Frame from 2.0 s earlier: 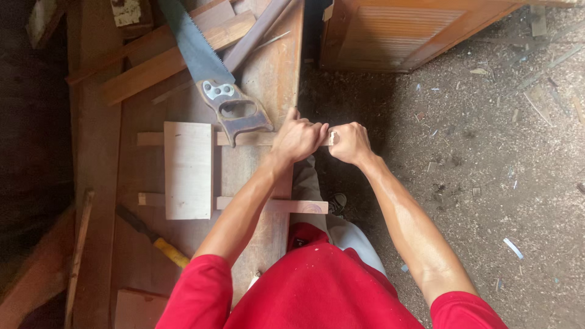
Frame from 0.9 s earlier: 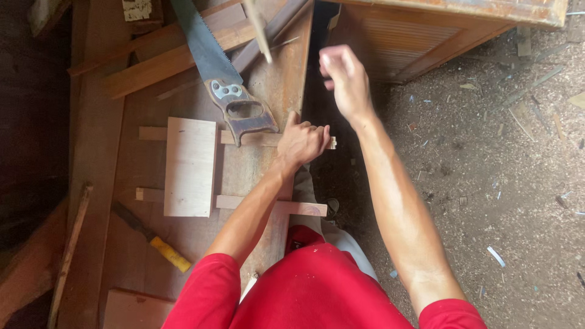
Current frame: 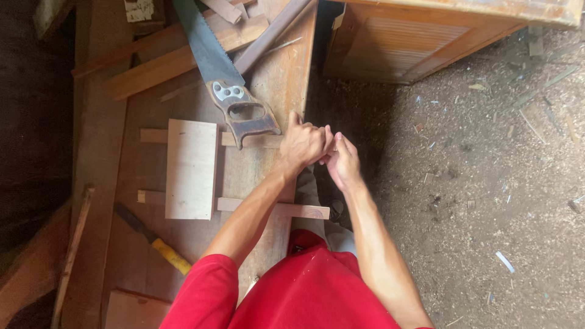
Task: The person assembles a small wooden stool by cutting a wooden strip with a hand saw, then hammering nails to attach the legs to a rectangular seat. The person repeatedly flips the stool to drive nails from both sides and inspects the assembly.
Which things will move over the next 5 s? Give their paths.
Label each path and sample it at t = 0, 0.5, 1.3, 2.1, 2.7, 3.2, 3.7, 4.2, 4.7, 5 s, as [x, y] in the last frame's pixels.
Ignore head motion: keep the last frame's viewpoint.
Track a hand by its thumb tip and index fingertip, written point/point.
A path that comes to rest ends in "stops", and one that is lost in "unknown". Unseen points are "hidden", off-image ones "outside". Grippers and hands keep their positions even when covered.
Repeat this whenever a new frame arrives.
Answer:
hand saw: [220, 75] [225, 78] [339, 151] [324, 152] [321, 154] [320, 160] [314, 174] [315, 150] [319, 172] [313, 167]
left hand: [331, 130]/[318, 144] [336, 132]/[322, 133] [318, 146]/[301, 133] [306, 131]/[303, 135] [307, 129]/[305, 134] [306, 128]/[305, 134] [309, 124]/[309, 125] [311, 127]/[310, 129] [309, 118]/[306, 124] [307, 118]/[306, 123]
right hand: [339, 132]/[327, 138] [246, 136]/[239, 118] [354, 193]/[354, 185] [335, 178]/[333, 186] [327, 180]/[326, 187] [323, 196]/[322, 202] [322, 196]/[320, 197] [322, 183]/[322, 190] [330, 195]/[329, 185] [322, 180]/[321, 178]

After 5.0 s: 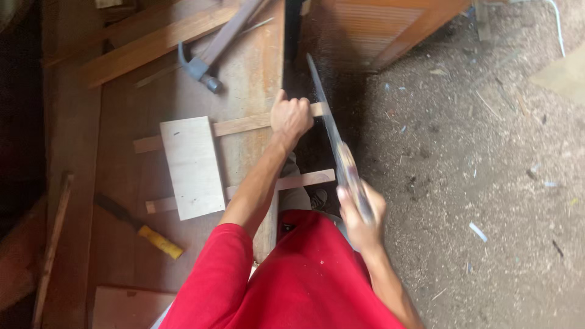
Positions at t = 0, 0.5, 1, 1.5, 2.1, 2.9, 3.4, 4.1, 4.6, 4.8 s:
hand saw: [339, 140] [333, 109] [341, 129] [339, 129] [339, 125] [339, 128] [336, 128] [330, 115] [327, 119] [326, 129]
left hand: [308, 105]/[306, 110] [308, 102]/[307, 108] [309, 115]/[309, 119] [307, 111]/[307, 115] [307, 113]/[305, 119] [306, 119]/[305, 124] [307, 116]/[306, 121] [305, 117]/[305, 122] [303, 117]/[303, 122] [302, 115]/[300, 120]
right hand: [335, 164]/[334, 162] [334, 156]/[338, 163] [341, 173]/[342, 176] [337, 167]/[337, 172] [341, 166]/[343, 173] [346, 182]/[346, 186] [335, 186]/[334, 191] [331, 166]/[333, 175] [323, 163]/[327, 170] [328, 185]/[332, 193]

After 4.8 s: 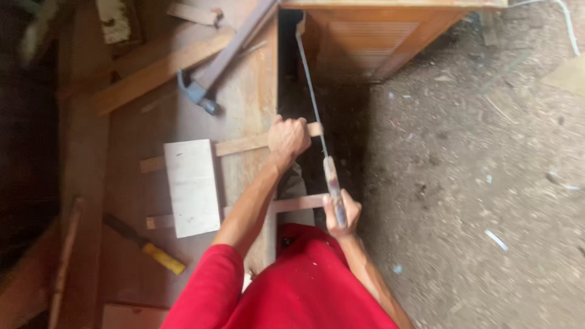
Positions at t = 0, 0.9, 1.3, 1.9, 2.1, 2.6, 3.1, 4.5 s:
wooden stool assembly (board with two legs): [212, 185] [213, 177] [211, 181] [216, 182] [211, 187] [215, 181] [216, 177] [221, 171]
hand saw: [324, 142] [332, 152] [322, 129] [327, 136] [329, 167] [318, 123] [331, 159] [342, 143]
left hand: [301, 127]/[300, 131] [300, 121]/[300, 124] [299, 125]/[299, 126] [300, 124]/[299, 126] [298, 122]/[298, 125] [302, 122]/[300, 123] [302, 118]/[300, 119] [310, 124]/[308, 125]
right hand: [327, 196]/[331, 203] [332, 182]/[333, 187] [328, 179]/[331, 186] [329, 171]/[332, 173] [331, 182]/[333, 182] [327, 180]/[331, 179] [329, 182]/[332, 176] [340, 179]/[344, 184]

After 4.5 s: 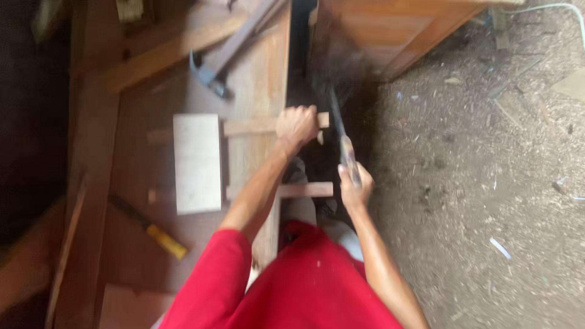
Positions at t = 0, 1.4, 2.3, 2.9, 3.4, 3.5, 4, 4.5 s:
wooden stool assembly (board with two legs): [217, 162] [275, 122] [261, 81] [272, 104] [266, 107] [257, 105] [303, 71] [274, 63]
hand saw: [343, 135] outside outside stops
left hand: [309, 119]/[307, 119] [421, 113]/[395, 111] [348, 129]/[319, 137] [337, 137]/[317, 154] [347, 152]/[329, 158] [342, 155]/[324, 163] [320, 145]/[307, 146] [305, 128]/[318, 139]
right hand: [337, 173]/[342, 179] outside [368, 40]/[357, 23] [355, 87]/[353, 63] [363, 88]/[349, 70] [354, 89]/[336, 74] [326, 79]/[317, 77] [336, 65]/[329, 65]

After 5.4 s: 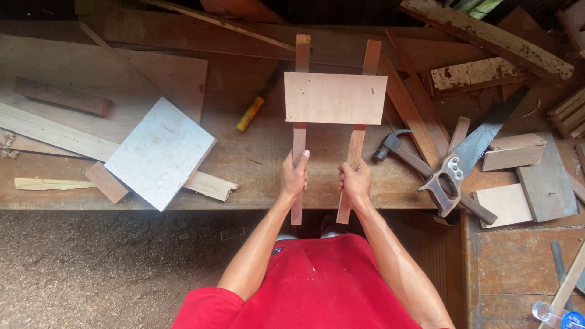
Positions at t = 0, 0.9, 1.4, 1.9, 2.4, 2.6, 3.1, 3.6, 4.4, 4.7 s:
wooden stool assembly (board with two legs): [334, 110] [329, 133] [304, 147] [301, 147] [297, 148] [299, 150] [296, 141] [302, 146] [313, 140] [313, 140]
claw hammer: [420, 166] [420, 166] [420, 166] [420, 166] [420, 166] [420, 166] [425, 157] [435, 139] [410, 117] [384, 124]
small metal nail: [256, 162] [256, 162] [256, 162] [256, 162] [256, 162] [256, 162] [256, 162] [256, 162] [285, 160] [297, 159]
left hand: [306, 151]/[307, 148] [278, 164]/[286, 172] [224, 133]/[258, 122] [281, 164]/[264, 146] [272, 157]/[263, 140] [272, 155]/[259, 142] [297, 177]/[296, 164] [299, 180]/[299, 167] [275, 151]/[277, 145] [296, 156]/[295, 154]
right hand: [344, 165]/[346, 166] [368, 147]/[374, 130] [334, 180]/[333, 167] [324, 188]/[314, 168] [317, 177]/[323, 158] [383, 159]/[389, 144] [411, 159]/[421, 146] [424, 138]/[436, 130] [388, 126]/[394, 112] [370, 132]/[370, 117]

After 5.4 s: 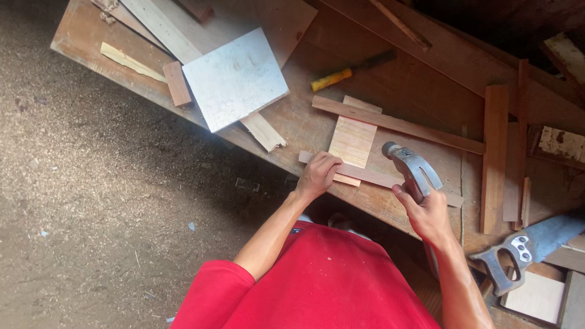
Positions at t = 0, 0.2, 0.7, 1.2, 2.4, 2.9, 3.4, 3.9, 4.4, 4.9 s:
wooden stool assembly (board with two legs): [362, 146] [363, 141] [364, 138] [364, 137] [364, 136] [363, 137] [361, 133] [362, 137] [362, 135] [364, 133]
claw hammer: [419, 190] [413, 187] [387, 181] [383, 177] [378, 172] [395, 184] [379, 172] stops
left hand: [339, 166]/[339, 163] [337, 163]/[338, 159] [340, 161]/[340, 157] [340, 161]/[341, 156] [340, 160]/[341, 156] [340, 158]/[339, 156] [339, 156]/[338, 155] [339, 155]/[338, 155] [345, 169]/[335, 148] [344, 164]/[339, 149]
right hand: [396, 189]/[404, 186] [394, 191]/[401, 186] [377, 186]/[382, 180] [373, 184]/[381, 182] [371, 179]/[376, 169] [388, 189]/[392, 198] [377, 183]/[382, 172] [381, 183]/[387, 177] [386, 186]/[394, 182] [380, 185]/[390, 174]

